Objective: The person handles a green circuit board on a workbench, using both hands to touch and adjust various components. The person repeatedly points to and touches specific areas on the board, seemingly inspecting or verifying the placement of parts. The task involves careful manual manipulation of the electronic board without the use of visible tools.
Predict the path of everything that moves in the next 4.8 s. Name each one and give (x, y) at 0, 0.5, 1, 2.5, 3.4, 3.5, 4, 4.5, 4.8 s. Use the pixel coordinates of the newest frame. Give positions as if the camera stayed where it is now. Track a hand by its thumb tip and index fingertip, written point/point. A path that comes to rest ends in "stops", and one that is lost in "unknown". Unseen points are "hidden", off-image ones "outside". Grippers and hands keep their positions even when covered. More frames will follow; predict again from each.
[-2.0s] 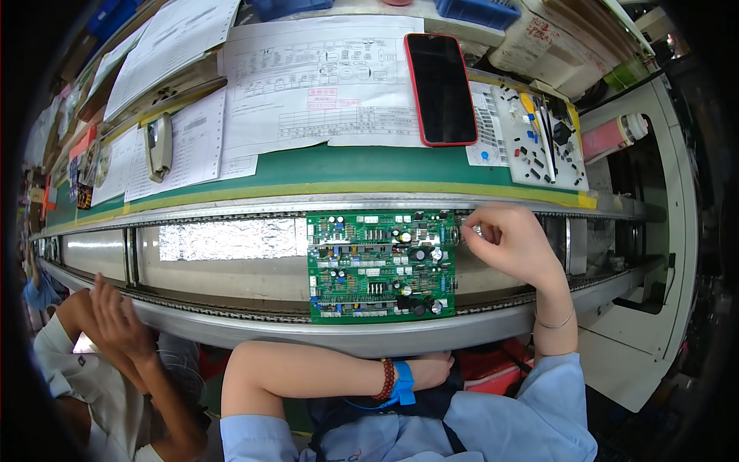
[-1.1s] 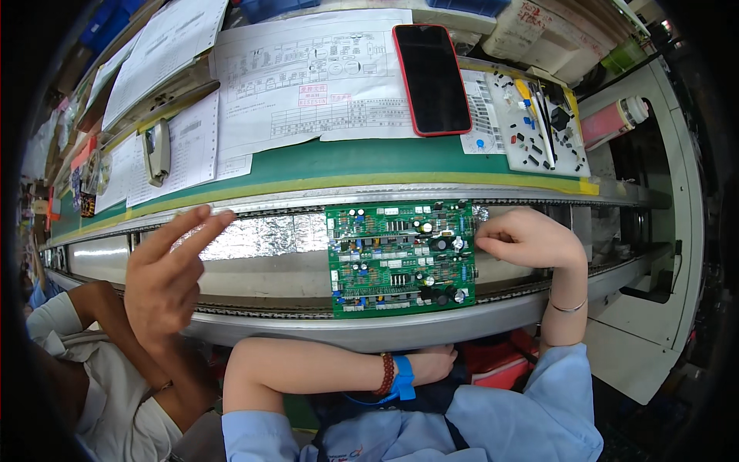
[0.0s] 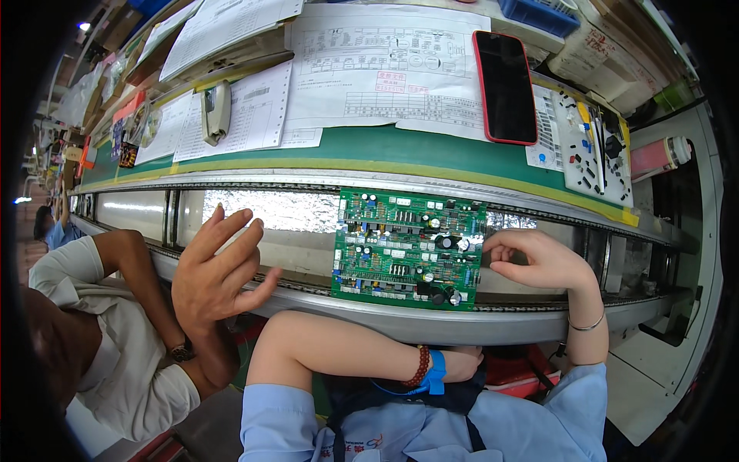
green circuit board: (409, 248) (410, 248) (412, 249) (438, 254) (455, 247) (456, 247) (472, 244) (480, 248) (481, 249)
left hand: (460, 367)/(463, 358) (463, 364)/(466, 355) (464, 362)/(466, 352) (411, 307)/(425, 285) (268, 452)/(400, 397) (241, 448)/(408, 458) (291, 325)/(385, 359) (296, 270)/(357, 232) (311, 259)/(364, 229)
right hand: (496, 268)/(488, 252) (497, 270)/(490, 254) (498, 271)/(491, 255) (539, 224)/(532, 218) (543, 215)/(530, 210) (545, 215)/(533, 210) (561, 220)/(554, 227) (555, 249)/(555, 256) (557, 246)/(561, 257)

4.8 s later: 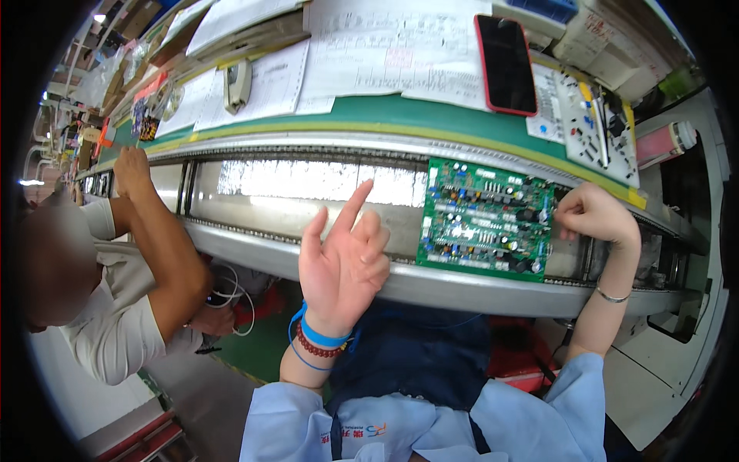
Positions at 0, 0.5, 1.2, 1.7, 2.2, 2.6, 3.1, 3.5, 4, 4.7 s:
green circuit board: (487, 219) (467, 216) (470, 223) (470, 227) (473, 216) (474, 216) (470, 234) (463, 231) (464, 224) (465, 214)
left hand: (318, 207)/(370, 181) (437, 112)/(441, 119) (403, 127)/(397, 135) (425, 157)/(425, 152) (416, 198)/(413, 189) (417, 200)/(414, 190) (413, 150)/(409, 144) (370, 107)/(372, 108) (357, 96)/(361, 98) (424, 345)/(429, 289)
right hand: (564, 218)/(568, 231) (545, 217)/(550, 228) (550, 219)/(554, 229) (551, 221)/(553, 227) (553, 228)/(555, 229) (555, 227)/(556, 230) (554, 227)/(555, 228) (547, 226)/(548, 227) unknown

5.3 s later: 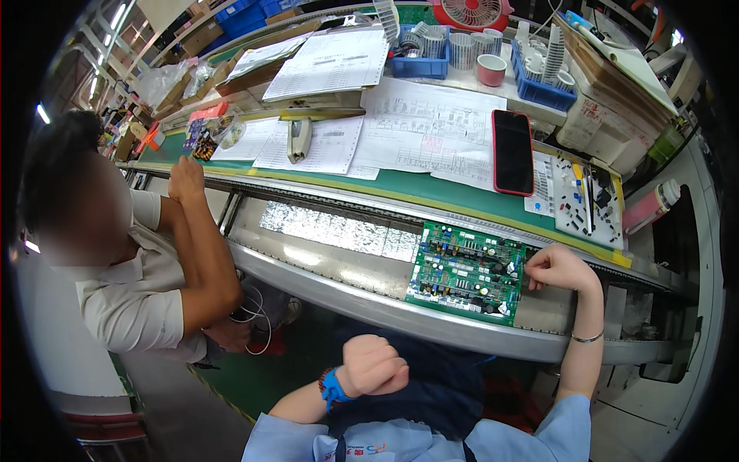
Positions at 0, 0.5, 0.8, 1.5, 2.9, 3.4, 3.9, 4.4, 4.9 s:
green circuit board: (468, 273) (461, 268) (454, 264) (456, 260) (455, 271) (458, 276) stops
left hand: (404, 361)/(400, 367) (445, 373)/(431, 381) (452, 376)/(438, 383) (474, 369)/(455, 373) (423, 319)/(436, 292) (426, 326)/(438, 308) (409, 331)/(423, 328) (416, 335)/(419, 332) (416, 334)/(420, 332)
right hand: (531, 273)/(532, 283) (524, 268)/(527, 278) (516, 264)/(516, 274) (518, 261)/(518, 271) (523, 274)/(523, 281) stops

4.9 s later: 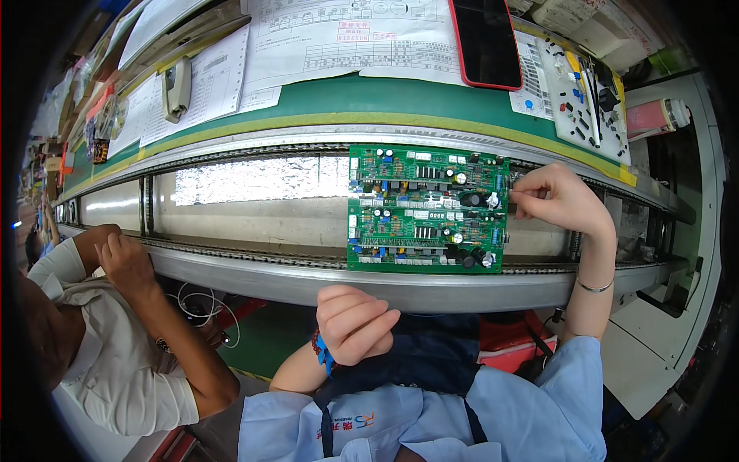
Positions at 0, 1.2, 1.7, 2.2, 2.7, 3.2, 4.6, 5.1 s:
green circuit board: (428, 209) (424, 208) (418, 207) (408, 205) (407, 206) (407, 207) (417, 209) (421, 213)
left hand: (388, 317)/(393, 317) (376, 310)/(395, 307) (377, 309)/(396, 304) (385, 307)/(406, 302) (394, 310)/(413, 304) (392, 310)/(411, 304) (458, 349)/(456, 343) (458, 345)/(457, 340)
right hand: (520, 201)/(518, 206) (517, 200)/(520, 208) (513, 199)/(514, 203) (506, 198)/(506, 201) (504, 197)/(502, 201) (504, 197)/(502, 199) (500, 240)/(513, 206) (505, 226)/(521, 215)

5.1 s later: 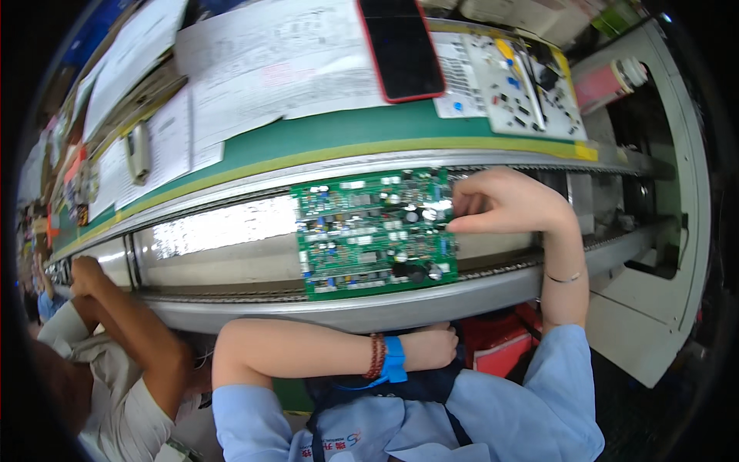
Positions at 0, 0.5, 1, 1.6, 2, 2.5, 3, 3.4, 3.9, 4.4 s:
green circuit board: (375, 233) (369, 237) (373, 235) (373, 230) (372, 230) (371, 234) (358, 234) (382, 237) stops
black tweezers: (535, 87) (535, 87) (535, 87) (535, 87) (535, 87) (535, 87) (535, 87) (528, 80) (525, 79) (601, 58)
right hand: (452, 234)/(472, 218) (455, 181)/(468, 212) (447, 192)/(467, 212) (474, 205)/(478, 210) (472, 206)/(475, 209) (472, 206)/(469, 209) (460, 215)/(447, 210) (536, 101)/(544, 105) (537, 97)/(543, 102) (620, 100)/(613, 85)

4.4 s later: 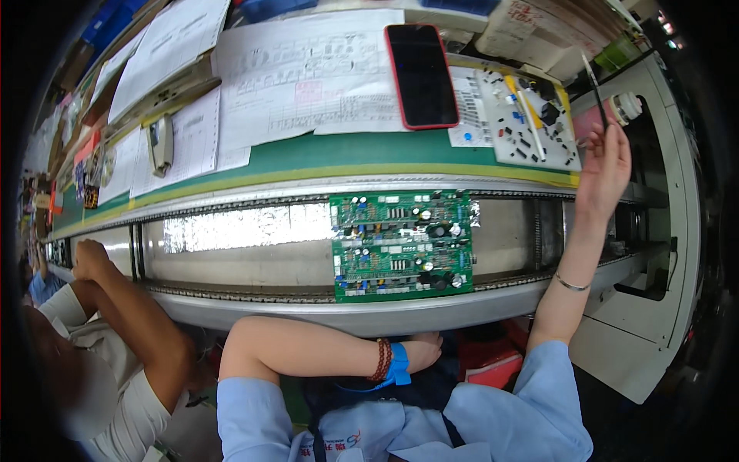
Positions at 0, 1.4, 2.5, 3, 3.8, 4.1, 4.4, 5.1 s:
black tweezers: (597, 95) (529, 276) (577, 223) (567, 202) (527, 197) (666, 221) (683, 258) (424, 279)
left hand: (426, 354)/(424, 347) (428, 358)/(430, 349) (426, 355)/(428, 347) (425, 355)/(428, 346) (470, 322)/(467, 314) (283, 228)/(271, 229) (400, 352)/(357, 337) (379, 280)/(359, 247)
right hand: (612, 132)/(607, 119) (499, 290)/(503, 264) (583, 239)/(577, 204) (553, 209)/(545, 177) (511, 197)/(512, 186) (626, 196)/(628, 179) (655, 226)/(637, 200) (441, 277)/(416, 258)

